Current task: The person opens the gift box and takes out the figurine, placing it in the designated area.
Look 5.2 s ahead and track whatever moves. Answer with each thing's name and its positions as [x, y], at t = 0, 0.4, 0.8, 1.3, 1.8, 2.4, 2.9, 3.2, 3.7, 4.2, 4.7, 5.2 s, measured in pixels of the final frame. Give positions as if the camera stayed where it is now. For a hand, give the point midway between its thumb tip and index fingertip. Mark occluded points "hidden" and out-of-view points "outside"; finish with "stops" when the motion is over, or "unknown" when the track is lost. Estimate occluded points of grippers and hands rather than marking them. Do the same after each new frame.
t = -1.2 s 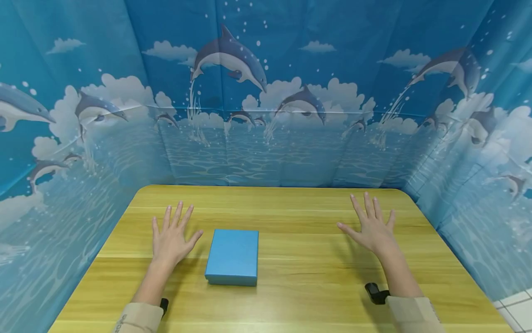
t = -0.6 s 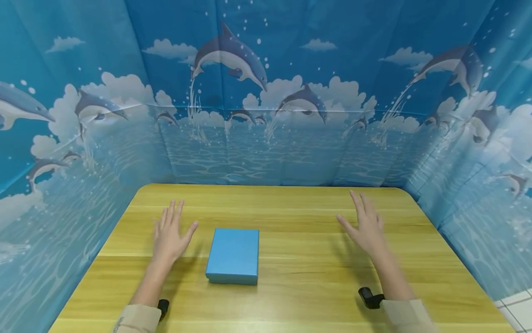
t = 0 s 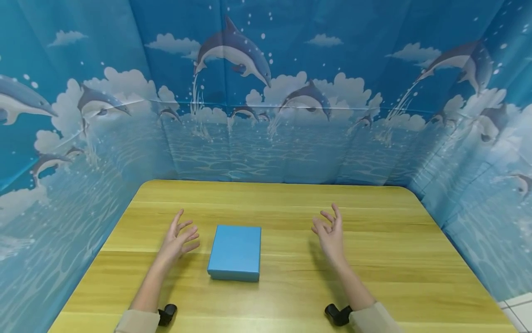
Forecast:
blue gift box lid: [235, 250] [235, 250] [235, 250] [235, 250] [236, 249] [236, 249] [236, 247] [236, 246] [236, 242] [237, 235] [238, 230] [240, 221]
left hand: [196, 218] [205, 228] [213, 234] [218, 238] [222, 240] [222, 241] [222, 239] [223, 238] [223, 234] [222, 228] [223, 223] [224, 221]
right hand: [332, 210] [303, 219] [285, 227] [273, 232] [268, 236] [267, 240] [267, 238] [267, 237] [268, 231] [269, 224] [269, 218] [272, 216]

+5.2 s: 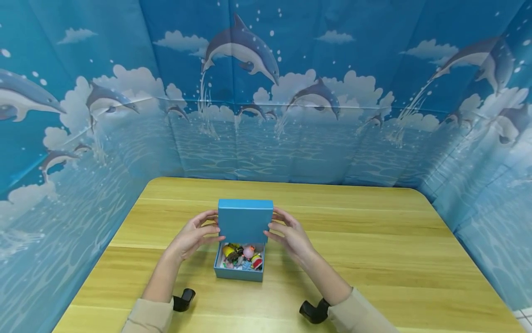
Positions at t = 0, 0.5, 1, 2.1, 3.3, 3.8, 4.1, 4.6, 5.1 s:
blue gift box lid: [245, 221] [247, 224] [242, 221] [216, 229] [172, 244] [159, 252] [160, 258] [159, 263] [163, 264]
left hand: [229, 221] [227, 218] [226, 217] [202, 223] [156, 239] [143, 249] [145, 255] [145, 257] [152, 258]
right hand: [278, 216] [279, 214] [275, 220] [250, 229] [204, 243] [192, 250] [191, 253] [190, 259] [193, 262]

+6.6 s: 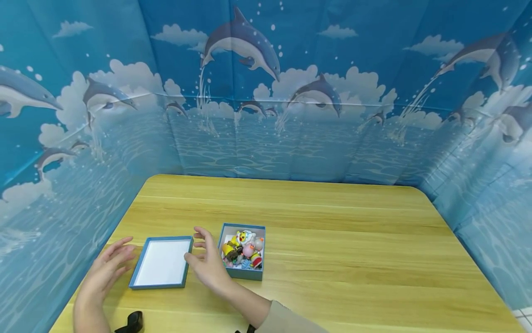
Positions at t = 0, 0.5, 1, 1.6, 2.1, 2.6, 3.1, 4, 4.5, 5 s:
small pink figurine: [249, 250] [249, 250] [249, 250] [249, 250] [249, 250] [248, 249] [247, 249] [251, 241] [269, 227] [286, 223]
left hand: [141, 242] [166, 230] [203, 232] [224, 236] [229, 240] stops
right hand: [197, 240] [225, 219] [243, 213] [247, 235] [255, 242] [257, 247] [258, 249] [259, 236] [277, 225] [295, 222]

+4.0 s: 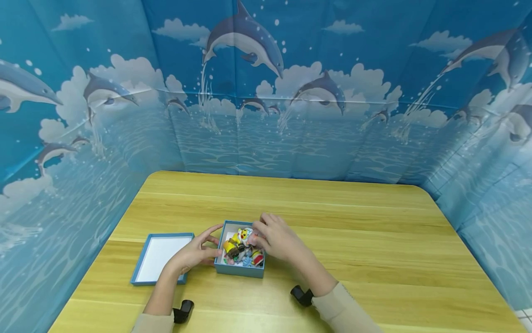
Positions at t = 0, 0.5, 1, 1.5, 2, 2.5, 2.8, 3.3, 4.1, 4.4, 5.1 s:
small pink figurine: [253, 240] [271, 226] [288, 221] [297, 224] [298, 223] [297, 222] [297, 221] [298, 223] stops
right hand: [261, 234] [279, 223] [297, 221] [307, 221] [306, 221] [306, 221] [305, 220] [291, 212] [248, 239] [243, 246] [238, 249]

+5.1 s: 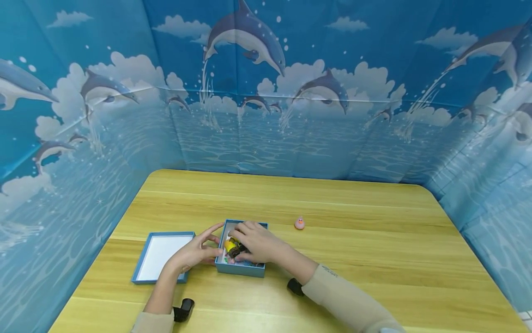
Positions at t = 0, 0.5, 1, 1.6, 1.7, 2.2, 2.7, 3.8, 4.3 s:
yellow and black toy truck: [234, 248] [235, 248] [235, 248] [236, 247] [236, 246] [238, 240] [250, 230] [296, 214] [315, 213]
right hand: [240, 247] [238, 250] [237, 250] [239, 249] [240, 248] [243, 242] [255, 232] [300, 215] [318, 214]

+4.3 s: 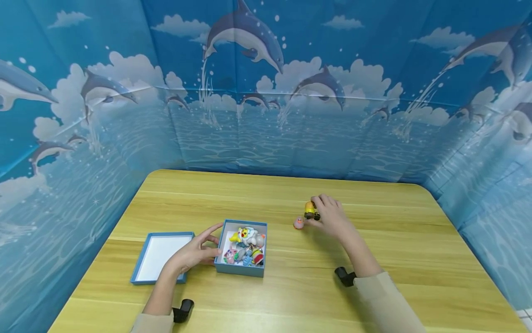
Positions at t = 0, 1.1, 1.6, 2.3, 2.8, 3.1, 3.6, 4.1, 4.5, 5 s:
yellow and black toy truck: [313, 211] [319, 223] stops
right hand: [316, 212] [324, 223] [324, 224] [322, 223] [317, 216] [303, 214] [279, 219] [255, 234] [249, 240] [248, 240]

